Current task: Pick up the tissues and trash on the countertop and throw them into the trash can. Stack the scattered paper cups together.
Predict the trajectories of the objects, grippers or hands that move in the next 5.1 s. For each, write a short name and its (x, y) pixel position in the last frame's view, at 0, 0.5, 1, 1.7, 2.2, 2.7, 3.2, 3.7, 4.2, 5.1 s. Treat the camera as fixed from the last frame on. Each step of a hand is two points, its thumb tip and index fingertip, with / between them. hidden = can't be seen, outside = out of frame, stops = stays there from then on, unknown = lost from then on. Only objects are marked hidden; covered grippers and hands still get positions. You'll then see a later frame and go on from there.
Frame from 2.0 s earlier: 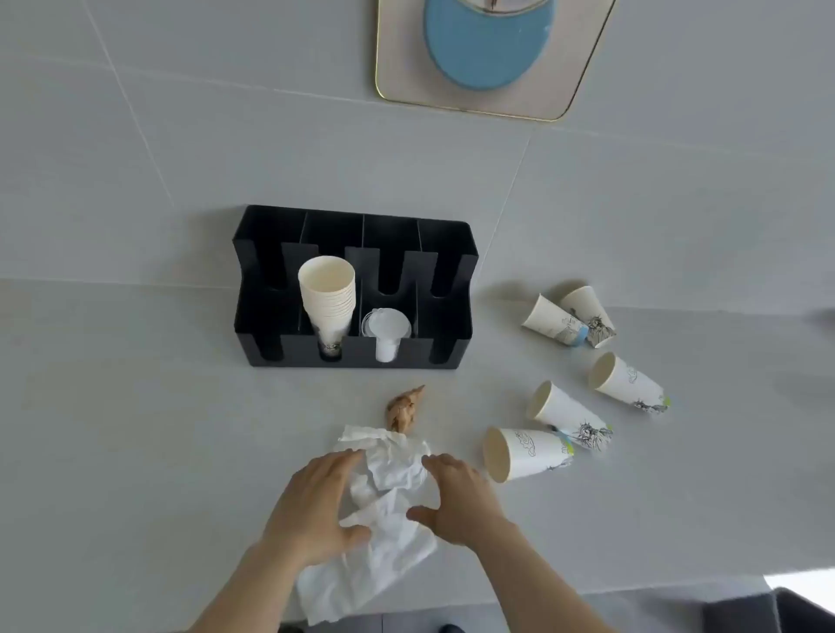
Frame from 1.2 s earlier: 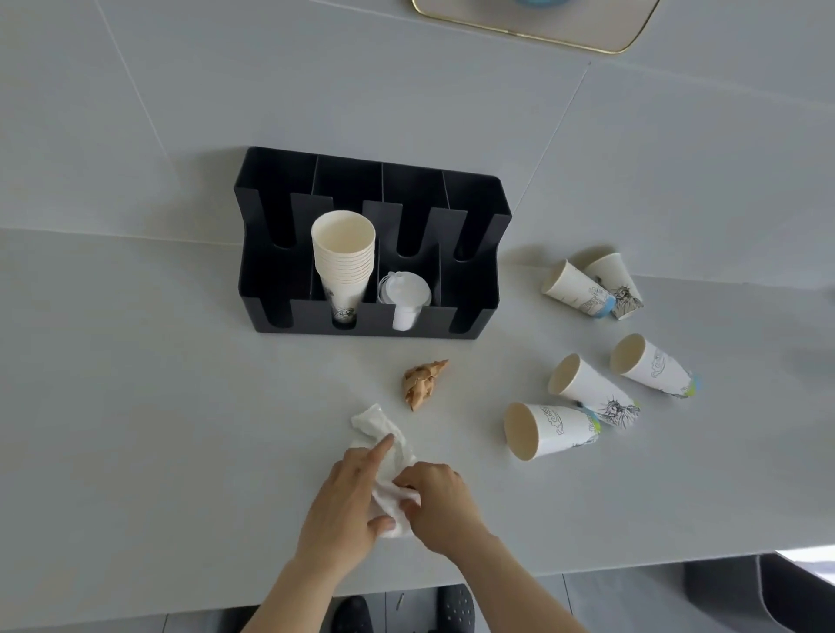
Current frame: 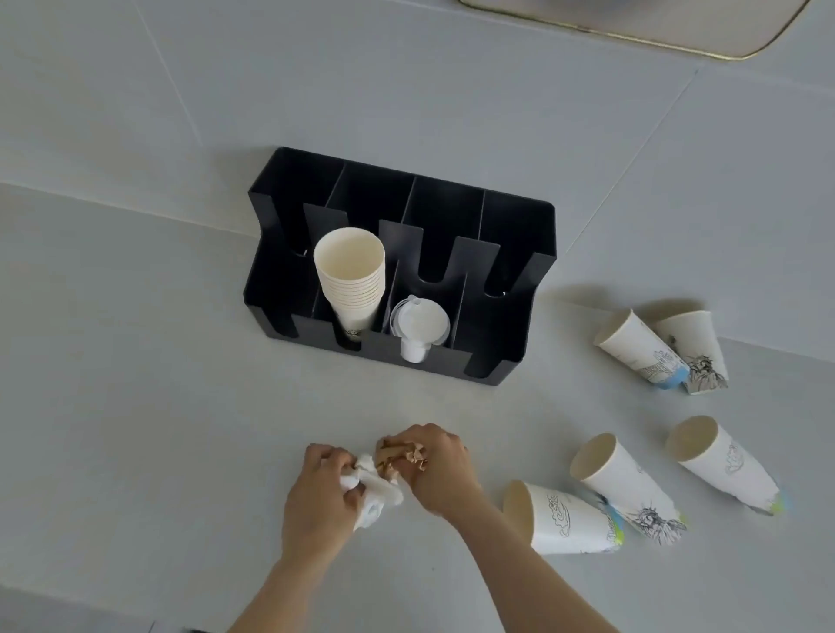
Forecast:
white tissues: (373, 489) (353, 474) (237, 544) outside outside outside (219, 625) (219, 625) (219, 625) hidden
crumpled brown paper: (401, 456) (379, 450) (226, 533) outside outside (222, 632) hidden hidden hidden hidden
left hand: (353, 490)/(355, 472) (344, 474)/(335, 456) (204, 561)/(190, 534) outside outside outside outside outside (53, 578)/(32, 513) (570, 559)/(546, 445)
right hand: (401, 458)/(388, 441) (384, 460)/(363, 444) (224, 546)/(206, 531) outside outside outside/(223, 613) outside outside (142, 568)/(160, 488) (606, 488)/(635, 440)

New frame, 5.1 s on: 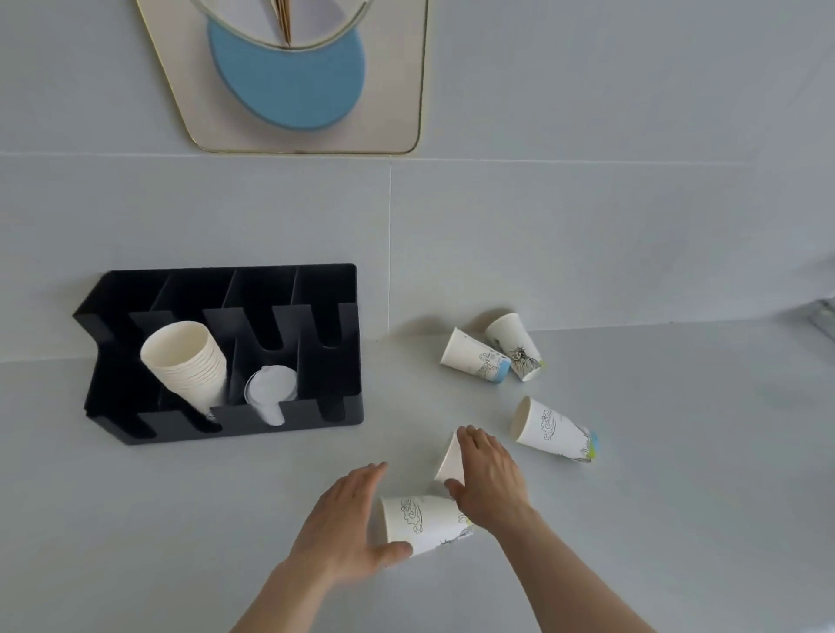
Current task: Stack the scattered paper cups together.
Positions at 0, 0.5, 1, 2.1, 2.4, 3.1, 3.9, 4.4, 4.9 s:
white printed paper cup: (424, 522) (395, 508) (387, 487) (396, 495) (402, 485) (404, 484) (397, 488) (405, 476) (410, 469)
white printed paper cup: (454, 463) (457, 465) (458, 447) (404, 469) (405, 463) (407, 462) hidden hidden hidden
white printed paper cup: (553, 431) (553, 431) (553, 431) (553, 431) (553, 431) (484, 398) (406, 461) stops
left hand: (409, 546)/(384, 456) (379, 534)/(366, 476) (414, 516)/(376, 428) (423, 505)/(387, 432) (426, 497)/(388, 433) (427, 496)/(390, 431) (426, 500)/(397, 433) (436, 487)/(391, 418) (438, 485)/(398, 417)
right hand: (444, 478)/(459, 429) (418, 470)/(431, 422) (435, 463)/(462, 402) (393, 491)/(410, 425) (483, 423)/(509, 382) (468, 418)/(500, 364) (403, 484)/(421, 418) (423, 453)/(437, 408) (467, 373)/(482, 340)

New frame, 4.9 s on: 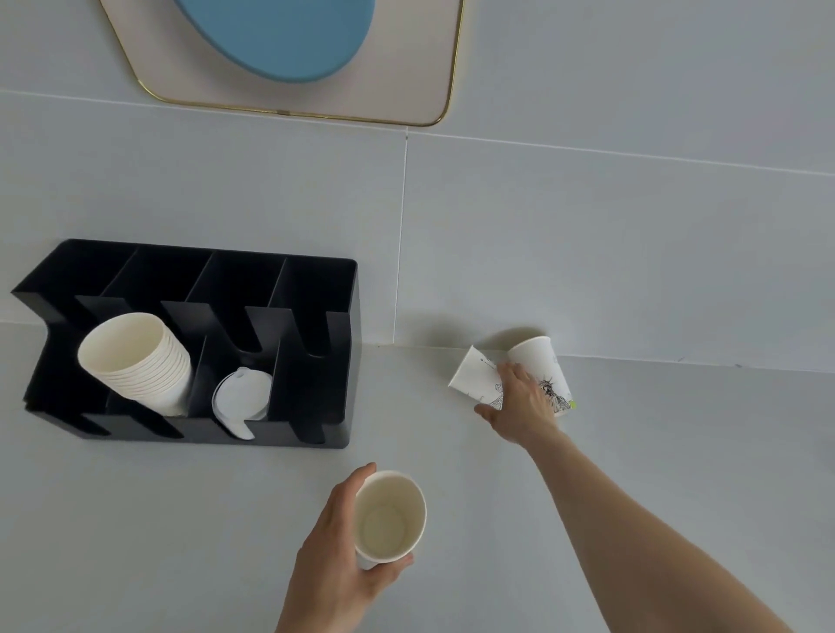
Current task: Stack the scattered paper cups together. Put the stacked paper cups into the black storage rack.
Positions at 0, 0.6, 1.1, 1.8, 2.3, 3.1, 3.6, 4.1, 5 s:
white printed paper cup: (385, 535) (384, 534) (375, 545) (376, 545) (382, 537) (381, 542) (381, 550) (389, 553) (383, 556)
white paper cup with blue print: (483, 378) (453, 399) (391, 508) (387, 514) (390, 509) (379, 520) hidden hidden hidden
white printed paper cup: (543, 371) (543, 371) (543, 371) (543, 371) (499, 384) (419, 448) (369, 489) (391, 508) (387, 508)
left hand: (415, 570)/(377, 473) (419, 568)/(375, 471) (416, 561)/(379, 475) (419, 568)/(370, 470) (421, 568)/(373, 470) (422, 559)/(374, 467) (411, 562)/(377, 486) (352, 512)/(348, 481) (349, 511)/(356, 510)
right hand: (477, 405)/(501, 366) (440, 422)/(473, 384) (376, 560)/(410, 460) (391, 551)/(418, 462) (497, 403)/(523, 381) (400, 503)/(431, 423) (375, 544)/(395, 461) (418, 505)/(430, 465) (435, 513)/(428, 531)

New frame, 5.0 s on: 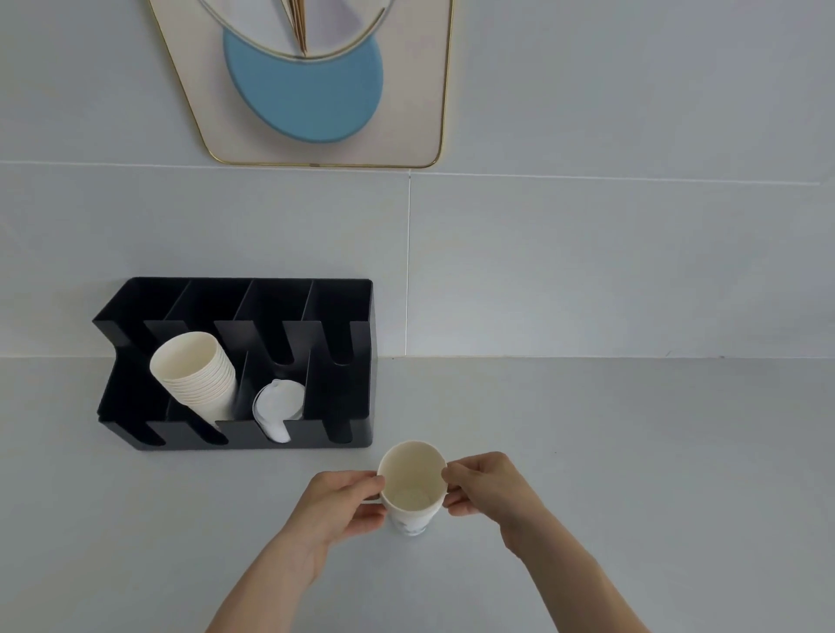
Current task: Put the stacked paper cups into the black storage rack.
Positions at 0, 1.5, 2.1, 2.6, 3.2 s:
white printed paper cup: (412, 514) (86, 328) hidden hidden hidden
white printed paper cup: (412, 479) (113, 288) (162, 335) (172, 342) (159, 341)
left hand: (381, 482)/(386, 484) (76, 279)/(92, 289) (135, 331)/(142, 336) (143, 339)/(149, 338) (135, 326)/(135, 315)
right hand: (454, 481)/(449, 498) (151, 280)/(153, 297) (198, 335)/(197, 342) (215, 347)/(211, 357) (223, 350)/(259, 352)

